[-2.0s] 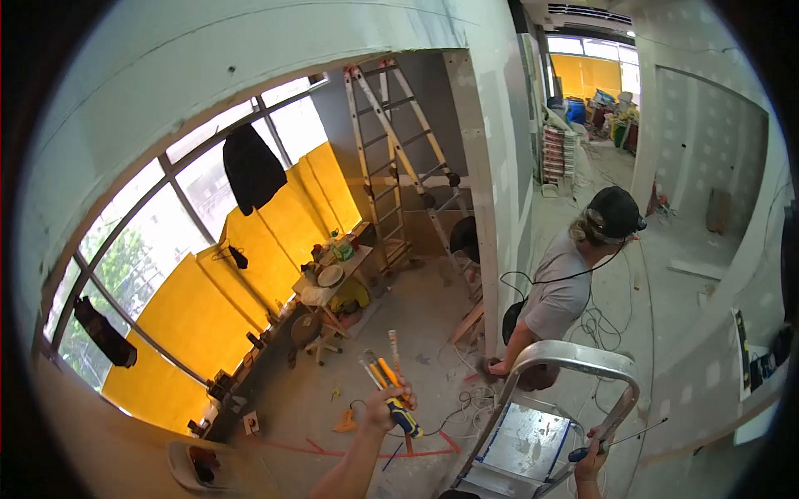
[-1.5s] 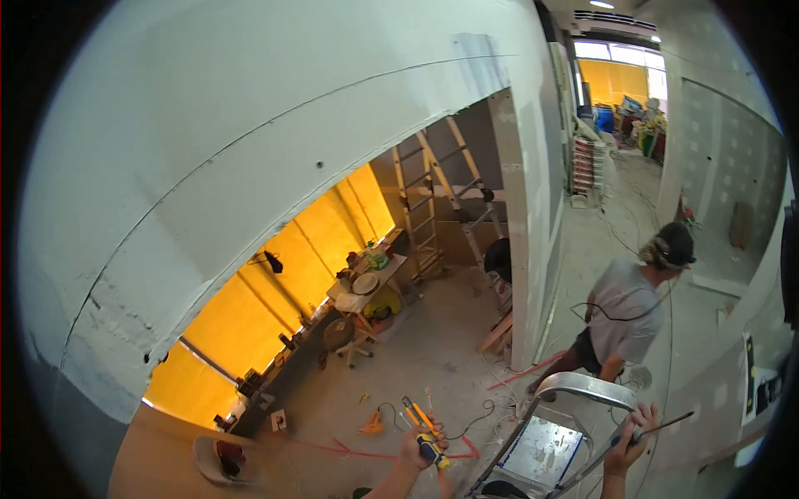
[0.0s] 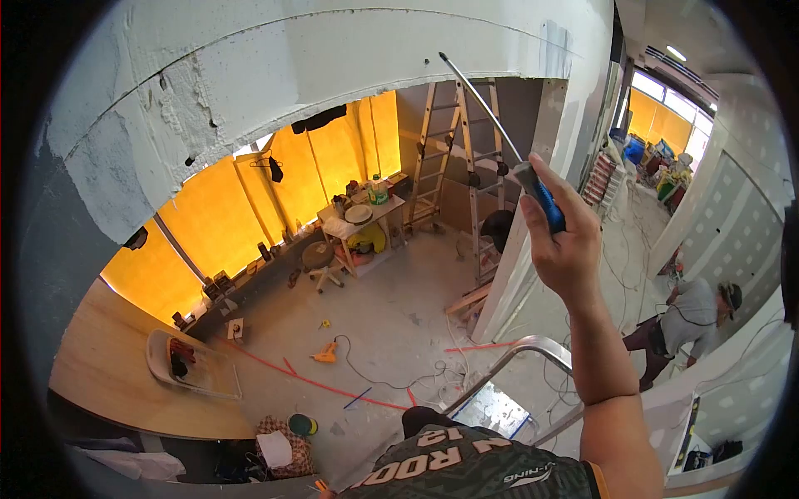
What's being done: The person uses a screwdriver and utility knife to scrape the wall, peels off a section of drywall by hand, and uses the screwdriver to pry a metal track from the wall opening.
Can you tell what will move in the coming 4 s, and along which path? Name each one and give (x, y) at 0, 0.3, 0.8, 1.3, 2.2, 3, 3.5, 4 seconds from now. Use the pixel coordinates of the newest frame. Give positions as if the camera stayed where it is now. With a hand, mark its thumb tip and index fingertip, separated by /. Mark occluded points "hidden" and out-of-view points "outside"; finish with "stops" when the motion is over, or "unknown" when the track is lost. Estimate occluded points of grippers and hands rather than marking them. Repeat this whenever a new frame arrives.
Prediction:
blue and grey screwdriver: (521, 168) (511, 170) (553, 117) (557, 122) (566, 108) (568, 112) (567, 120) (561, 129)
yellow and navy flathead screwdriver: hidden (348, 476) (343, 457) (344, 461) (365, 429) (495, 194) (537, 157) (447, 257)
orange utility knife and saw blade bunch: (321, 487) (332, 460) (333, 434) (331, 441) (351, 402) (439, 148) (471, 127) (409, 225)
left hand: (336, 477)/(337, 479) (341, 458)/(342, 461) (341, 439)/(343, 444) (340, 439)/(342, 444) (359, 406)/(362, 405) (476, 128)/(468, 131) (509, 88)/(513, 100) (436, 208)/(441, 219)
right hand: (529, 195)/(536, 154) (522, 200)/(523, 154) (583, 123)/(561, 101) (583, 151)/(560, 107) (598, 140)/(603, 110) (641, 122)/(622, 132) (645, 127)/(619, 121) (632, 136)/(606, 155)

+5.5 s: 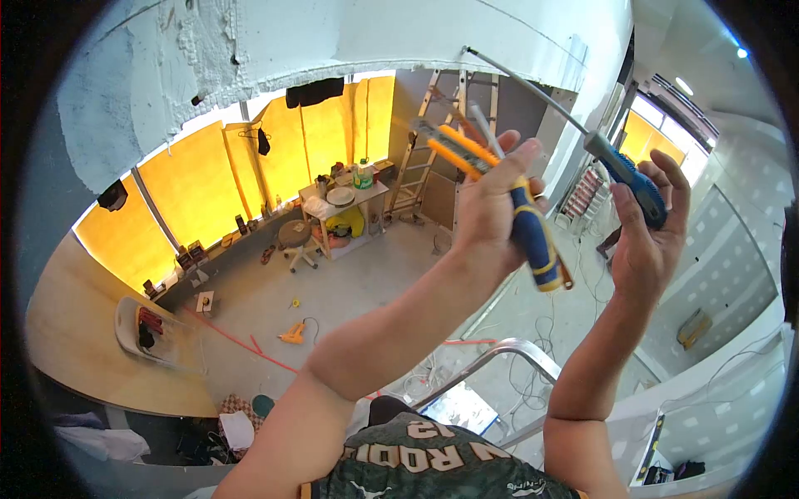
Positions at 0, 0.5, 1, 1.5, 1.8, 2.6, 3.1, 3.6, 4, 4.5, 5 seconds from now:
blue and grey screwdriver: (594, 143) (611, 132) (609, 130) (612, 127) (609, 131) (613, 133) (615, 131) (613, 137) (608, 145) (593, 160) (555, 229)
yellow and navy flathead screwdriver: (524, 215) (588, 182) (587, 168) (583, 151) (582, 147) (571, 134) (569, 135) (564, 136) (558, 143) (548, 158) (524, 243)
orange utility knife and saw blade bunch: (463, 152) (522, 122) (518, 113) (508, 105) (507, 106) (497, 96) (493, 94) (491, 95) (486, 96) (475, 99) (460, 164)
left hand: (528, 144)/(511, 138) (589, 106)/(574, 110) (580, 96)/(582, 110) (568, 83)/(571, 100) (569, 85)/(569, 98) (560, 73)/(558, 88) (558, 72)/(557, 92) (555, 72)/(554, 87) (550, 78)/(548, 90) (536, 83)/(540, 96) (512, 160)/(504, 167)
right hand: (630, 182)/(657, 157) (653, 165)/(665, 135) (652, 163)/(658, 139) (650, 164)/(657, 132) (663, 140)/(646, 141) (662, 160)/(663, 131) (668, 155)/(666, 134) (658, 163)/(661, 138) (649, 173)/(644, 160) (632, 173)/(647, 145) (479, 57)/(468, 52)

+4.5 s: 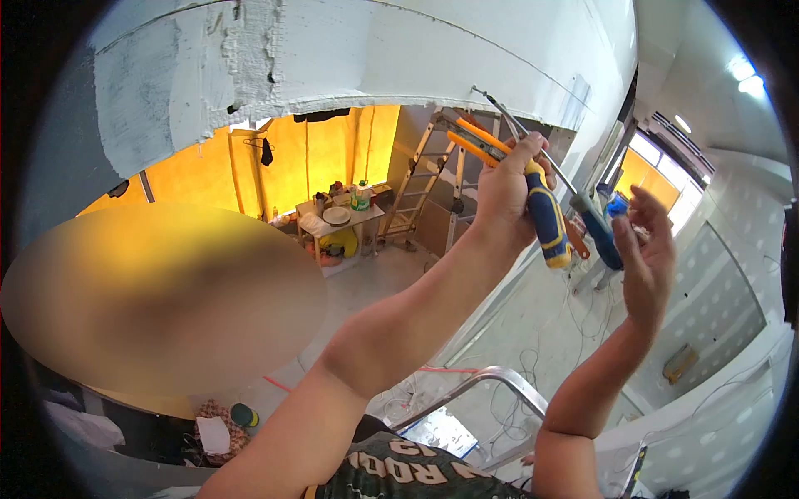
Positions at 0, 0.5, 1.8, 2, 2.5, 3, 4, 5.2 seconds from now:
blue and grey screwdriver: (581, 203) (541, 265) (293, 430) (302, 436) (311, 443) (361, 400) (456, 256) (361, 322)
yellow and navy flathead screwdriver: (539, 200) (512, 276) (264, 438) (273, 445) (282, 450) (331, 404) (387, 343) (315, 369)
orange utility knife and saw blade bunch: (478, 141) (459, 199) (235, 408) (242, 414) (255, 418) (306, 374) (335, 254) (289, 300)
left hand: (535, 130)/(537, 141) (506, 200)/(499, 206) (248, 407)/(249, 405) (259, 418)/(259, 413) (271, 424)/(272, 419) (326, 372)/(329, 375) (387, 244)/(411, 242) (311, 316)/(333, 309)
right hand: (615, 216)/(633, 190) (486, 101)/(476, 95) (401, 366)/(393, 369) (389, 387)/(384, 391) (396, 358)/(394, 366) (389, 404)/(378, 410) (487, 331)/(511, 293) (370, 358)/(374, 345)

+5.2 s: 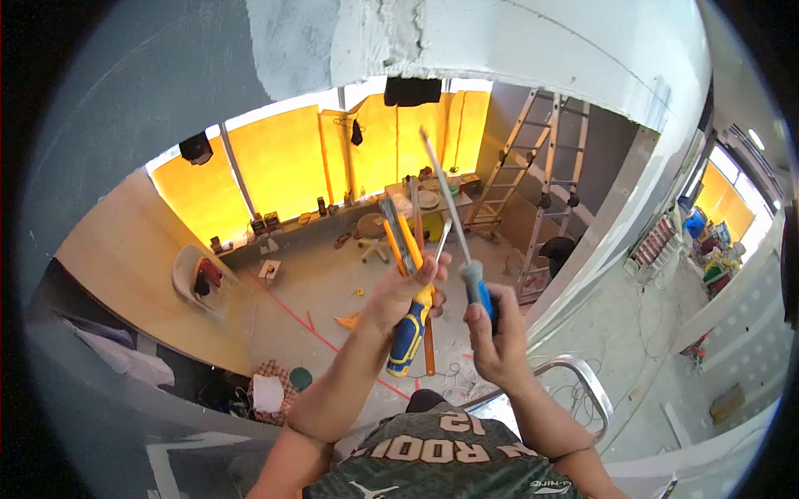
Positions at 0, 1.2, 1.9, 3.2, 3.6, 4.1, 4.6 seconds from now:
blue and grey screwdriver: (471, 271) (389, 327) (326, 359) (314, 366) (323, 357) (315, 386) (326, 379)
yellow and navy flathead screwdriver: (417, 312) (446, 348) (485, 150) (489, 137) (479, 146) (489, 142) (458, 132)
orange utility knife and saw blade bunch: (403, 243) (358, 313) (292, 332) (292, 354) (303, 344) (291, 376) (301, 366)
left hand: (426, 258)/(442, 259) (358, 303)/(379, 305) (290, 328)/(307, 334) (285, 345)/(300, 351) (298, 335)/(315, 342) (286, 368)/(300, 372) (299, 357)/(314, 364)
right hand: (475, 305)/(478, 295) (441, 360)/(453, 345) (481, 196)/(498, 140) (491, 174)/(500, 128) (472, 183)/(489, 134) (487, 180)/(504, 138) (449, 165)/(465, 112)

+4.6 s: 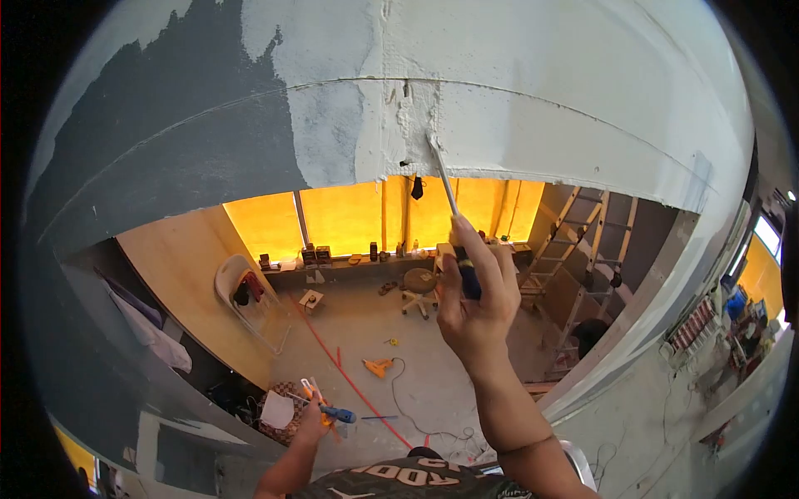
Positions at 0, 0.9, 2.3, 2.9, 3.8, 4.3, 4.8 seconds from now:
blue and grey screwdriver: (332, 412) (396, 424) (563, 291) (564, 284) (578, 208) (581, 222) (551, 249)
yellow and navy flathead screwdriver: (458, 233) (398, 403) (365, 403) (359, 408) (363, 404) (395, 395) (423, 348)
orange utility knife and saw blade bunch: (312, 394) (383, 369) (345, 374) (340, 385) (346, 376) (384, 361) (389, 296)
left hand: (313, 387)/(325, 396) (378, 375)/(399, 382) (350, 368)/(358, 373) (347, 380)/(353, 385) (355, 374)/(358, 379) (396, 360)/(399, 365) (409, 290)/(412, 297)
right hand: (451, 259)/(463, 217) (402, 409)/(406, 392) (574, 330)/(588, 305) (580, 321)/(597, 291) (620, 275)/(664, 226) (629, 224)/(675, 236) (578, 345)/(621, 301)

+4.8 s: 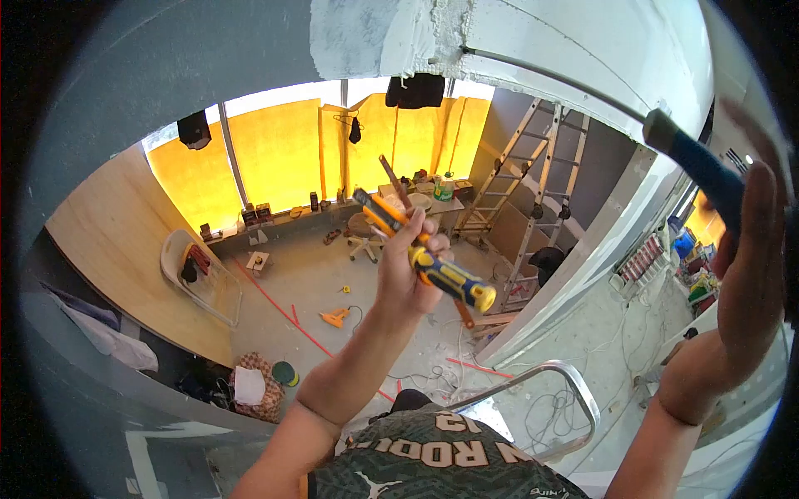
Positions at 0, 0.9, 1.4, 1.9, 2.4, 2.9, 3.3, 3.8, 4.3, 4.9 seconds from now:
blue and grey screwdriver: (660, 130) (674, 130) (678, 136) (664, 146) (658, 156) (678, 131) (680, 135) (677, 147) (706, 201) (660, 182)
yellow and navy flathead screwdriver: (437, 271) (526, 160) (524, 146) (525, 144) (532, 145) (536, 147) (534, 140) (533, 142) (517, 131) (507, 129)
orange utility knife and saw blade bunch: (391, 218) (441, 113) (440, 106) (439, 102) (449, 100) (449, 100) (445, 96) (443, 98) (493, 159) (478, 157)
left hand: (412, 208)/(418, 216) (456, 70)/(484, 95) (458, 64)/(479, 84) (465, 58)/(474, 76) (472, 57)/(482, 73) (471, 57)/(490, 72) (468, 52)/(484, 74) (464, 55)/(479, 77) (483, 81)/(505, 91) (458, 69)/(481, 76)
right hand: (688, 207)/(718, 168) (720, 223)/(746, 167) (727, 227)/(750, 157) (718, 192)/(715, 159) (726, 195)/(715, 157) (745, 222)/(750, 155) (730, 219)/(739, 206) (743, 225)/(747, 196) (728, 202)/(745, 173) (703, 221)/(733, 188)

